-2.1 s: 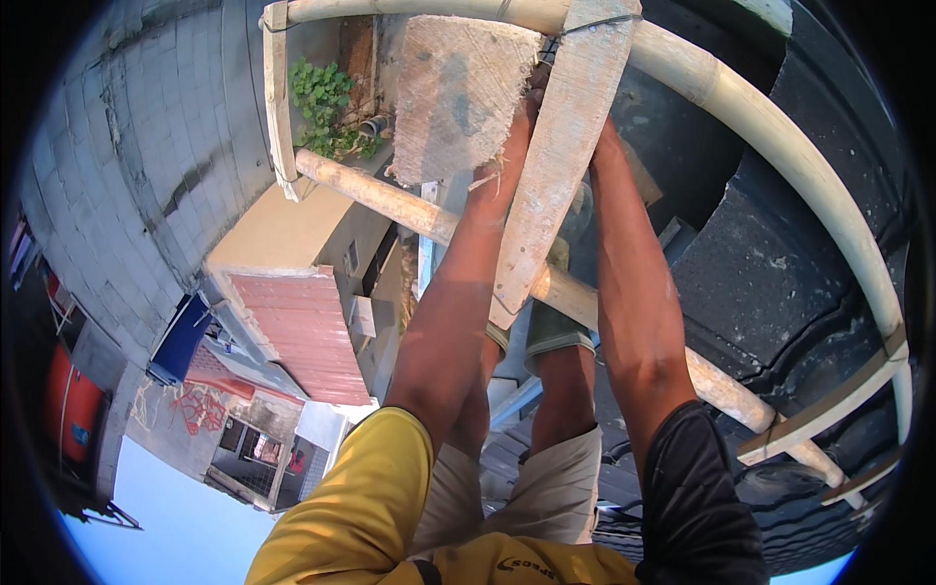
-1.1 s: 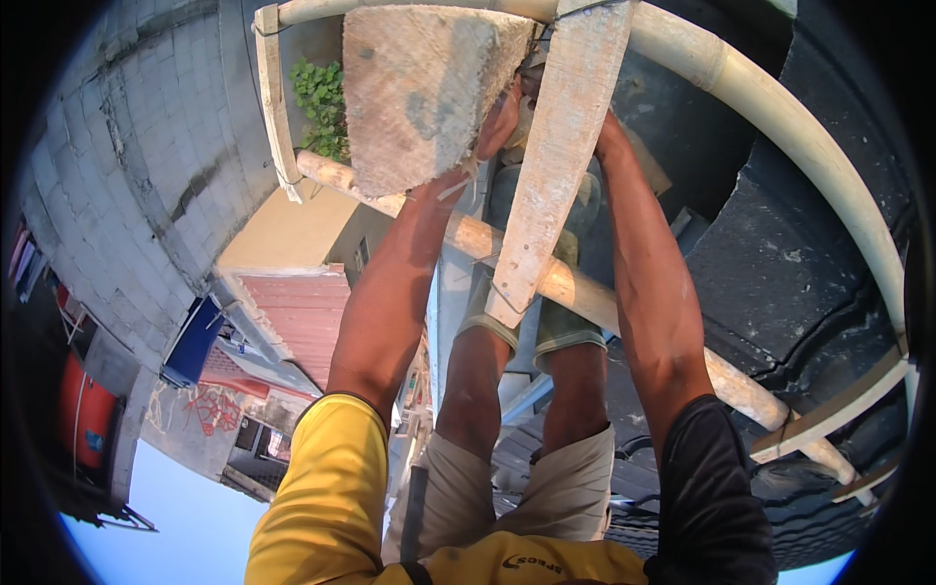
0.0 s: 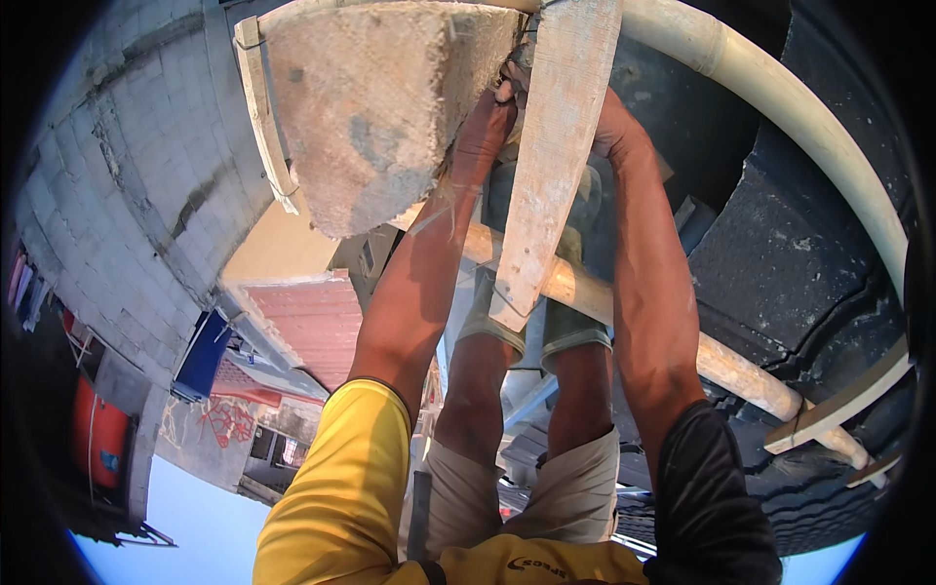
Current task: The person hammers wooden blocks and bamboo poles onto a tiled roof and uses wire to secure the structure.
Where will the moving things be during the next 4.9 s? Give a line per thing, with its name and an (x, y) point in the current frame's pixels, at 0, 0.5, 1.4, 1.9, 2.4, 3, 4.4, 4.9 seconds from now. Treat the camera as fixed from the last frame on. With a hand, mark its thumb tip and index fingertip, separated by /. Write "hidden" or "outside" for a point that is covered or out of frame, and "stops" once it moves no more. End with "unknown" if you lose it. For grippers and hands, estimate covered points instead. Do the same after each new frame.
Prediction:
left hand: (527, 70)/(517, 70) (524, 79)/(501, 77) (516, 82)/(506, 72) (517, 73)/(509, 100) (485, 60)/(509, 61) (510, 65)/(510, 78) (512, 69)/(504, 58) (493, 65)/(517, 53)
right hand: (537, 88)/(524, 79) (547, 87)/(535, 81) (526, 79)/(509, 75) (525, 77)/(505, 76) (571, 51)/(534, 51) (544, 96)/(534, 82) (585, 249)/(593, 221) (587, 247)/(595, 219)

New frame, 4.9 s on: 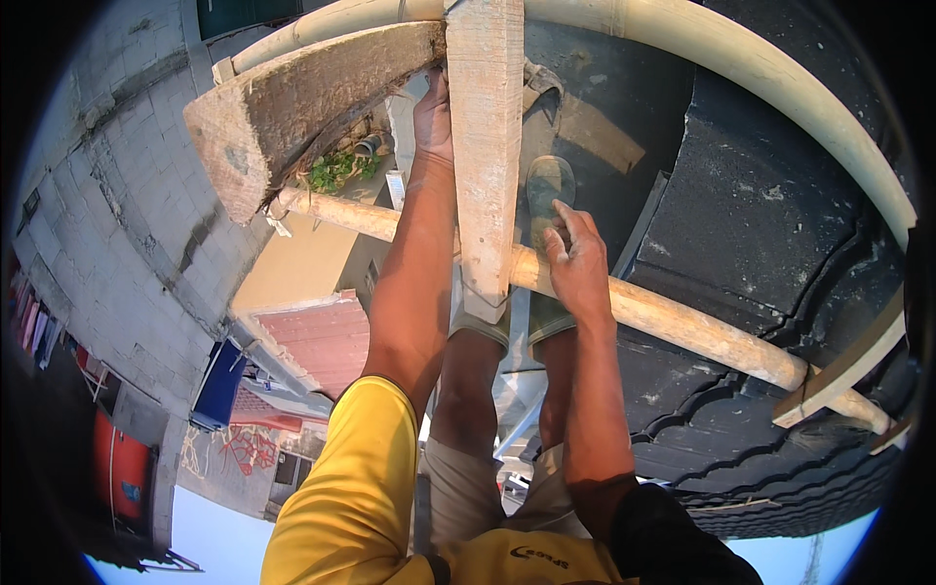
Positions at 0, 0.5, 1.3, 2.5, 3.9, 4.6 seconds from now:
left hand: (437, 75)/(459, 59) (477, 91)/(455, 72) (471, 86)/(453, 73) (454, 83)/(435, 75) (457, 68)/(450, 85) (443, 77)/(439, 74)

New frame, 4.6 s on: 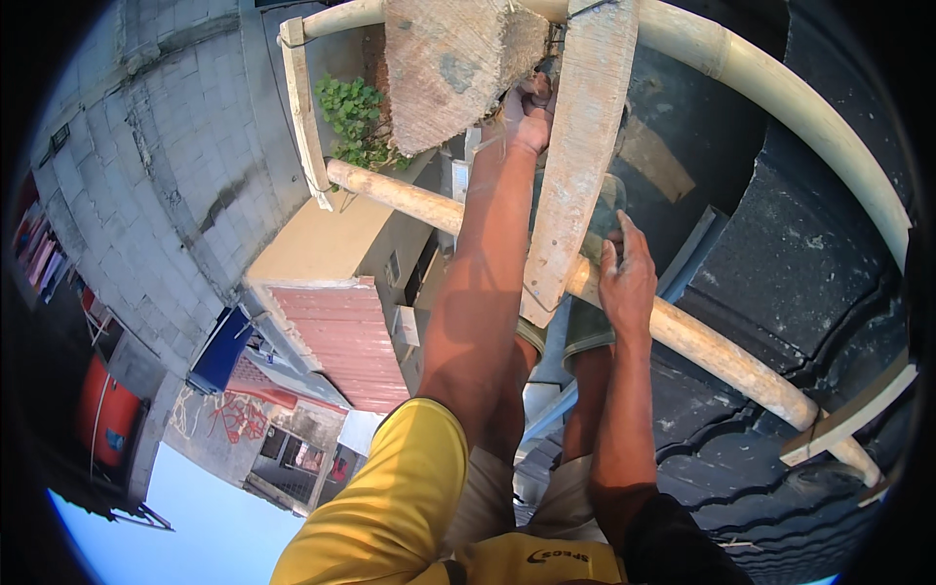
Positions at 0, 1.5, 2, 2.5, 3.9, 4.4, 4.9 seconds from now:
left hand: (526, 78)/(523, 74) (613, 118)/(559, 113) (589, 112)/(540, 110) (588, 112)/(540, 112) (436, 47)/(383, 48) (439, 47)/(395, 49) (594, 134)/(491, 104)
right hand: (610, 248)/(622, 214) (720, 281)/(745, 257) (864, 382)/(878, 383) (860, 373)/(866, 381) (858, 359)/(864, 368) stops

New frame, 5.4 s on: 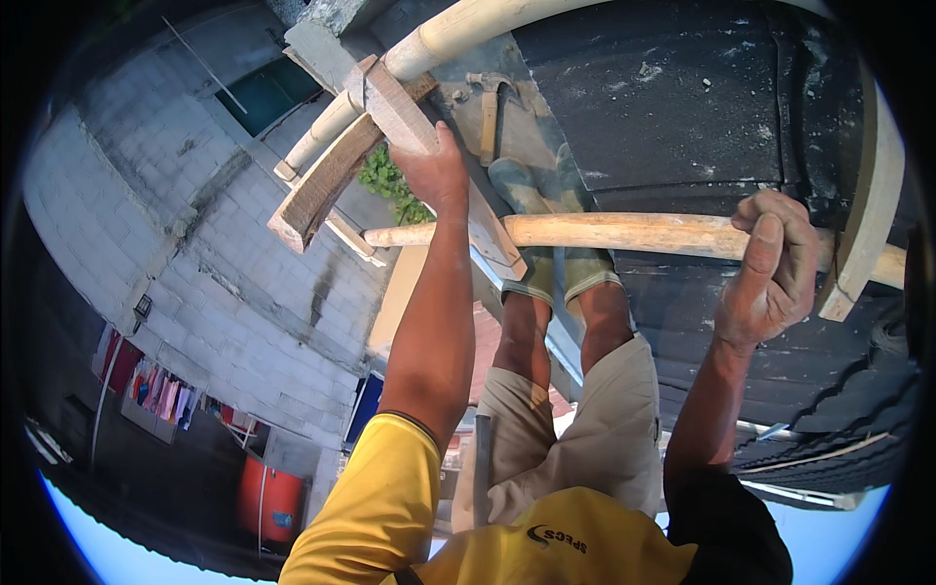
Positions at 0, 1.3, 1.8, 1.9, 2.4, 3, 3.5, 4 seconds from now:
claw hammer with wooden handle: (490, 113) (492, 103) (491, 115) (508, 102) (466, 105) (469, 104) (460, 127) (455, 117)
left hand: (447, 119)/(401, 138) (434, 125)/(404, 134) (420, 126)/(376, 143) (420, 126)/(373, 142) (420, 127)/(366, 146) (419, 127)/(365, 149) (414, 129)/(370, 148) (413, 127)/(376, 145)
right hand: (743, 209)/(752, 196) (478, 121)/(498, 116) (483, 131)/(501, 111) (488, 113)/(506, 104) (463, 127)/(477, 115) (461, 127)/(475, 110) (462, 151)/(470, 134) (458, 140)/(468, 121)

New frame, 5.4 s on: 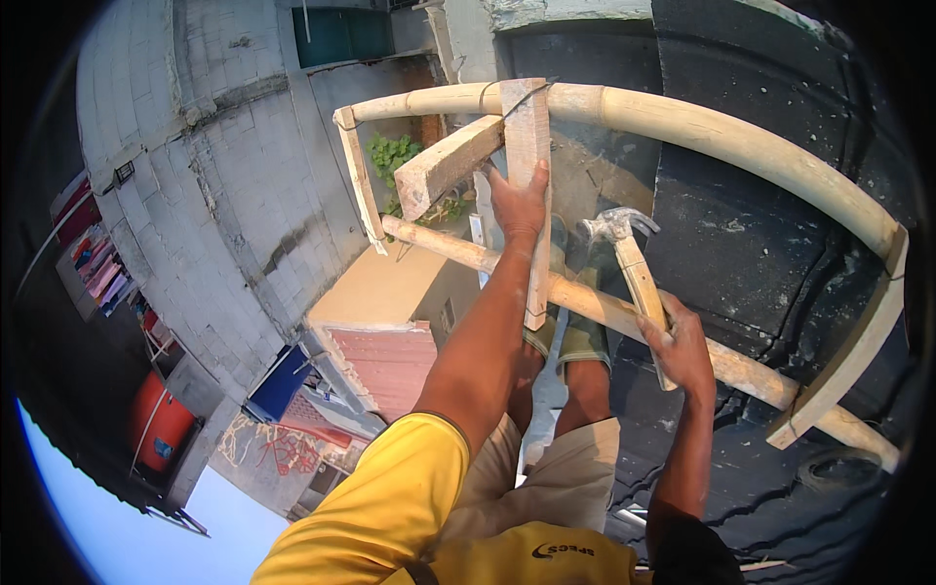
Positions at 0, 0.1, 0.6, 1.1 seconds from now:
claw hammer with wooden handle: (638, 281) (644, 275) (696, 212) (768, 89)
right hand: (639, 318)/(646, 297) (648, 316)/(652, 295) (716, 270)/(715, 225) (749, 128)/(759, 117)

